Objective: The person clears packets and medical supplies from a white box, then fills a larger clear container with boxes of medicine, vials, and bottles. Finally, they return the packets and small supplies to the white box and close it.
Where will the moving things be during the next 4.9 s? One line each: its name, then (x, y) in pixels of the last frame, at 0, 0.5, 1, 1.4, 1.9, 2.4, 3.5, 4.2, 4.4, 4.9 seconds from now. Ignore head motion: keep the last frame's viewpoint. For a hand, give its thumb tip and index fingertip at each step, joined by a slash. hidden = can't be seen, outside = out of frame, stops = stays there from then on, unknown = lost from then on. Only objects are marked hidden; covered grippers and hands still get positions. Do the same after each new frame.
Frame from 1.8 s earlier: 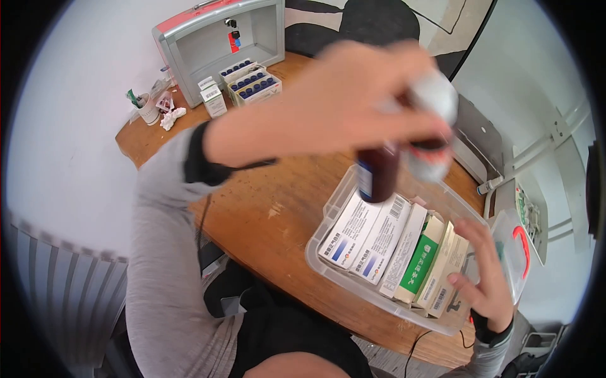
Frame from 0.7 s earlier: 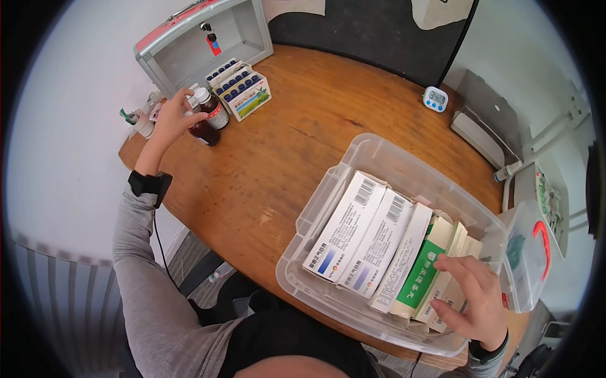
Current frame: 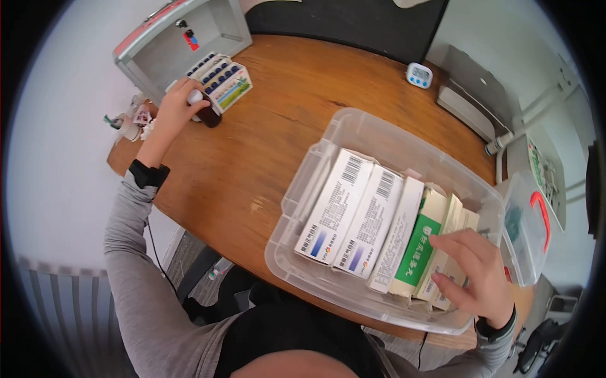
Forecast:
bunch of white and blue medicine boxes: (349, 213) (349, 213) (349, 213) (349, 213) (345, 212) (341, 213) (345, 187) (268, 116) (276, 125) (283, 98)
left hand: (205, 104)/(199, 89) (233, 130)/(236, 94) (301, 222)/(333, 156) (298, 212)/(324, 145) (298, 209)/(324, 143) (294, 202)/(318, 145) (321, 251)/(234, 39) (258, 146)/(212, 72) (262, 152)/(234, 87) (272, 129)/(249, 80)
right hand: (436, 277)/(435, 240) (408, 213)/(395, 204) (423, 237)/(410, 224) (361, 214)/(332, 208) (359, 205)/(355, 199) (349, 219)/(319, 208) (433, 262)/(368, 24) (283, 121)/(246, 81) (287, 131)/(248, 89) (421, 212)/(399, 139)

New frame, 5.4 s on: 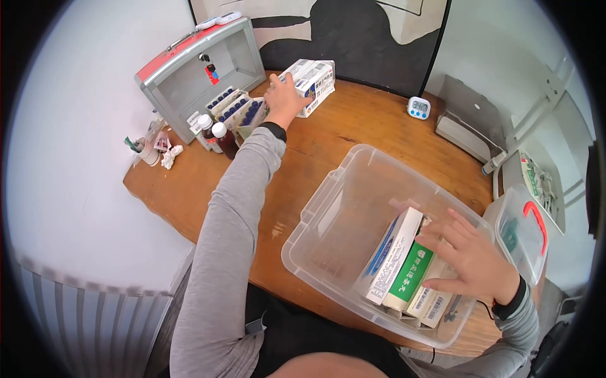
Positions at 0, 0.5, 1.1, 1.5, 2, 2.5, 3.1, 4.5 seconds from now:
bunch of white and blue medicine boxes: (309, 85) (309, 86) (309, 85) (309, 84) (277, 80) (276, 80) (275, 80) (259, 81)
left hand: (312, 99)/(287, 73) (306, 112)/(285, 71) (301, 115)/(284, 70) (312, 95)/(298, 63) (273, 91)/(271, 62) (266, 94)/(264, 64) (271, 88)/(266, 61) (320, 231)/(347, 173)
right hand: (426, 283)/(424, 241) (428, 278)/(425, 242) (427, 278)/(424, 240) (430, 272)/(425, 237) (430, 270)/(426, 237) (431, 271)/(427, 238) (432, 270)/(427, 237) (427, 259)/(411, 240)

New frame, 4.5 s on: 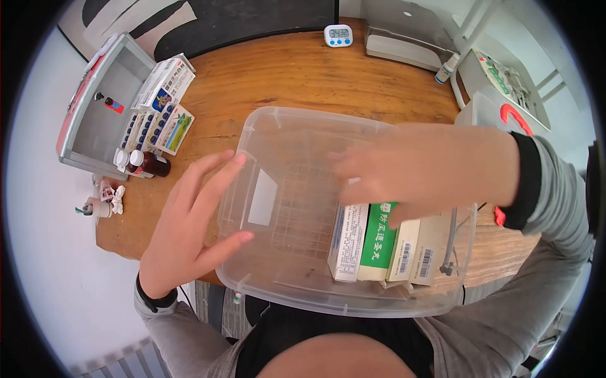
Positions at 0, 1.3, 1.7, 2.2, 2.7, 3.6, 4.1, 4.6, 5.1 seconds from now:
bunch of white and green-striped medicine boxes: (365, 236) (346, 225) (341, 97) (210, 68) (183, 91) (180, 79) stops
pair of cream and green medicine boxes: (418, 244) (418, 244) (418, 244) (418, 244) (418, 244) (418, 244) (378, 213) (334, 230) (213, 69)
large clear plastic container: (346, 213) (346, 213) (346, 213) (346, 213) (346, 213) (346, 213) (326, 207) (298, 205) (223, 242)
left hand: (245, 234)/(241, 159) (231, 229)/(243, 168) (214, 145)/(211, 110) (188, 129)/(185, 117) (197, 154)/(194, 134) (217, 294)/(227, 255) (225, 279)/(235, 267) (205, 277)/(202, 275) (163, 291)/(151, 282)
right hand: (394, 215)/(363, 200) (363, 232)/(333, 235) (409, 135)/outside (210, 70)/(186, 56) (190, 90)/(164, 86) (408, 189)/(376, 164) (402, 217)/(344, 214) (362, 239)/(316, 232) (243, 63)/(206, 37)

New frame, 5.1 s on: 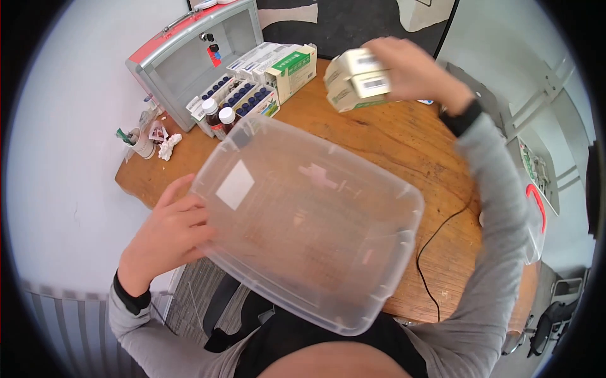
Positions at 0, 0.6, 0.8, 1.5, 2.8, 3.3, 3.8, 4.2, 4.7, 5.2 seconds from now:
pair of cream and green medicine boxes: (360, 78) (305, 85) (304, 83) (317, 85) stops
large clear plastic container: (305, 225) (191, 183) (186, 163) (196, 160) (242, 160) stops
white box with clear lid and red handle: (530, 222) (530, 222) (530, 222) (530, 222) (436, 229) (420, 232) (408, 235) (402, 232) (419, 232) (419, 232)
small red pill case: (504, 274) (504, 274) (504, 274) (504, 274) (504, 274) (504, 274) (498, 260) (499, 259) stops
bunch of small clear pill cases: hidden hidden hidden hidden (460, 225) (460, 225) (460, 225) (460, 225) (446, 226) (507, 237)
left hand: (217, 252)/(211, 237) (144, 217)/(134, 202) (137, 193)/(131, 180) (139, 177)/(138, 177) (408, 206)/(414, 156) (394, 153)/(395, 132) (387, 147)/(388, 141) (392, 152)/(379, 168) (421, 246)/(435, 233) (410, 254)/(423, 245)
right hand: (381, 87)/(366, 52) (317, 84)/(296, 65) (321, 89)/(307, 63) (538, 202)/(550, 184) (470, 287)/(488, 212) (519, 227)/(523, 216) (492, 265)/(497, 249) (462, 256)/(461, 232) (443, 250)/(437, 228) (496, 257)/(505, 233)

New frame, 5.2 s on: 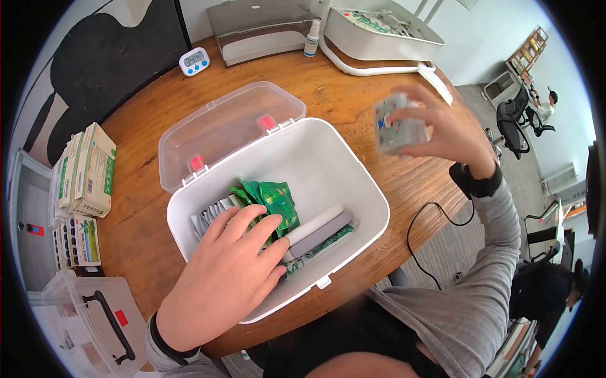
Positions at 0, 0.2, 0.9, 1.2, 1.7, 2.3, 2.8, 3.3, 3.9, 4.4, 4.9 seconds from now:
bunch of small clear pill cases: (400, 124) (396, 131) (375, 127) (375, 127) (375, 127) (375, 127) (375, 127) (407, 125) (401, 132) stops
bunch of green packets: (266, 204) (266, 204) (266, 204) (266, 204) (280, 198) (389, 118) (376, 145) (359, 149) (359, 149) (359, 149) (365, 146)
left hand: (278, 272)/(284, 247) (278, 272)/(285, 245) (218, 271)/(218, 234) (208, 273)/(207, 254) (217, 268)/(217, 247) (222, 267)/(222, 240) (222, 267)/(224, 240) (221, 265)/(222, 240) (219, 263)/(224, 241) (217, 261)/(222, 242) (196, 269)/(215, 250)
right hand: (407, 150)/(394, 118) (401, 156)/(387, 131) (392, 134)/(365, 99) (291, 203)/(255, 213) (286, 212)/(279, 214) (379, 129)/(382, 82) (362, 134)/(360, 114) (412, 117)/(413, 103) (414, 127)/(412, 111) (418, 108)/(417, 93) (335, 171)/(319, 148)

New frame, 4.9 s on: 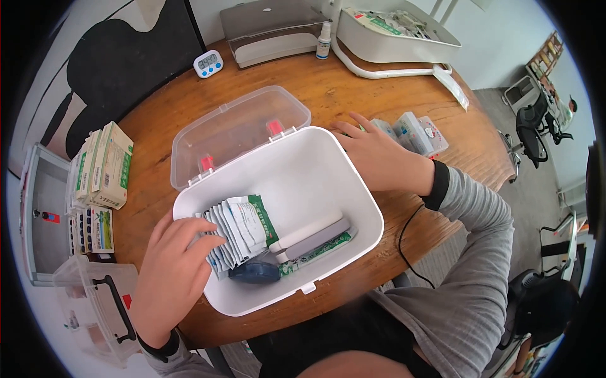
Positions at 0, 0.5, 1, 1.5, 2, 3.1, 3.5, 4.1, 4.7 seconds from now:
bunch of green packets: (373, 150) (379, 147) (384, 144) (392, 146) (391, 145) hidden hidden (393, 167) (393, 167)
bunch of white packets: (239, 232) (239, 232) (239, 232) (239, 232) (239, 232) (241, 234) (254, 235) (387, 126) (361, 151)
left hand: (196, 261)/(214, 245) (203, 257)/(216, 242) (206, 254)/(214, 242) (211, 254)/(215, 242) (212, 255)/(217, 241) (176, 273)/(164, 224) (182, 264)/(159, 208) (255, 257)/(265, 212) (245, 273)/(244, 243)
right hand: (340, 175)/(324, 151) (333, 172)/(319, 156) (390, 152)/(387, 142) (400, 174)/(391, 142) (410, 168)/(378, 132) (251, 229)/(228, 249) (250, 219)/(226, 238) (379, 154)/(387, 108) (350, 167)/(367, 104)

